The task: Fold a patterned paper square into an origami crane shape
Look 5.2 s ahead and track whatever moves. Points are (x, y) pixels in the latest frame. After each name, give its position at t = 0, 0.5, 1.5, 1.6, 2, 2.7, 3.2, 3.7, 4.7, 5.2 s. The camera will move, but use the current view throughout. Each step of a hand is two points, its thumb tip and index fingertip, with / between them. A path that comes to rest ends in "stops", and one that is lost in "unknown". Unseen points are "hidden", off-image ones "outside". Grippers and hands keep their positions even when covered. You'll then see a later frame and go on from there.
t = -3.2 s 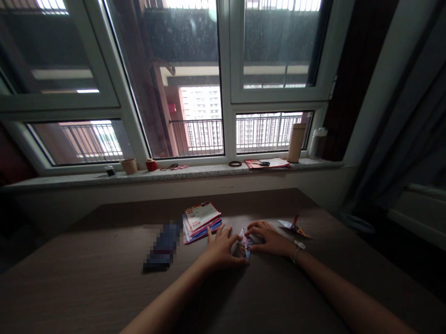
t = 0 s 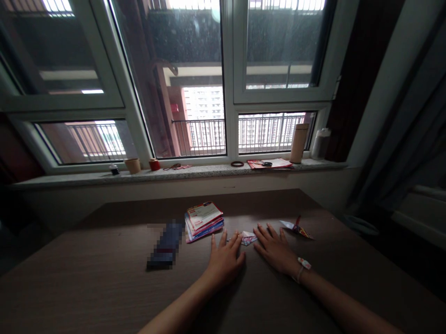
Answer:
right hand: (254, 244)/(253, 229) (255, 245)/(246, 231) (250, 250)/(246, 250) (249, 248)/(247, 248) (248, 244)/(248, 245) (248, 242)/(249, 243) (247, 243)/(249, 244) (247, 242)/(250, 245) (249, 243)/(247, 239) (251, 243)/(246, 240)

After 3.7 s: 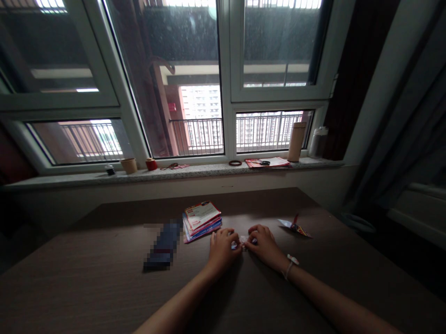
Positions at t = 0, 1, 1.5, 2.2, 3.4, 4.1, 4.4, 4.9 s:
left hand: (240, 247)/(240, 245) (241, 246)/(242, 240) (237, 247)/(242, 239) (241, 247)/(241, 241) (235, 250)/(241, 240) (236, 249)/(243, 239) (238, 248)/(241, 238) (238, 249)/(239, 235)

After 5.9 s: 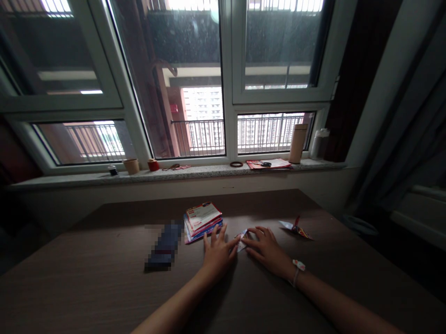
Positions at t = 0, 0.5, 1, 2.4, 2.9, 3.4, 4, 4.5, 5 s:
left hand: (238, 246)/(241, 236) (237, 247)/(241, 238) (236, 247)/(240, 238) (236, 247)/(240, 238) (236, 248)/(241, 239) (238, 251)/(241, 241) (237, 252)/(241, 245) stops
right hand: (248, 251)/(241, 240) (249, 248)/(242, 238) (249, 242)/(245, 234) (250, 234)/(250, 226) (256, 238)/(246, 227) (249, 250)/(248, 247) (246, 252)/(243, 250) (246, 250)/(244, 251) (245, 245)/(245, 247)

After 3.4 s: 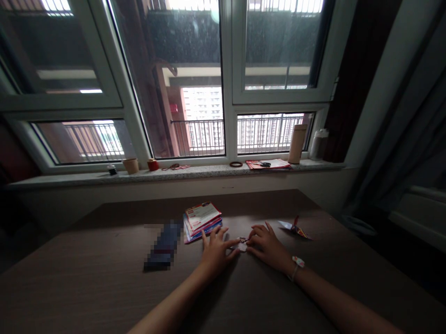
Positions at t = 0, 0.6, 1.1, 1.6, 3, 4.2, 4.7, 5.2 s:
right hand: (248, 250)/(247, 247) (245, 252)/(242, 250) (245, 250)/(243, 251) (245, 245)/(244, 247) stops

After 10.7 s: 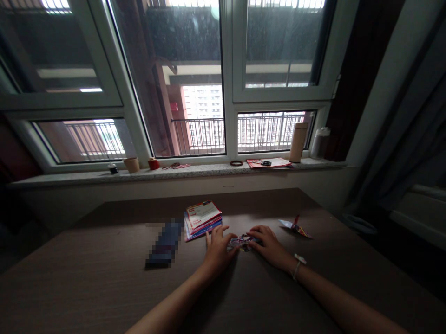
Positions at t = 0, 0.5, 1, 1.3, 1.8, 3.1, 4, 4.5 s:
left hand: (236, 247)/(237, 239) (235, 246)/(236, 233) (235, 245)/(240, 239) (235, 247)/(239, 243) (238, 249)/(243, 241) (238, 250)/(242, 245) stops
right hand: (249, 242)/(246, 234) (250, 236)/(248, 235) (252, 240)/(246, 237) (251, 244)/(245, 241) (250, 246)/(246, 246) (247, 245)/(244, 246) (245, 245)/(246, 245) (246, 243)/(248, 245)

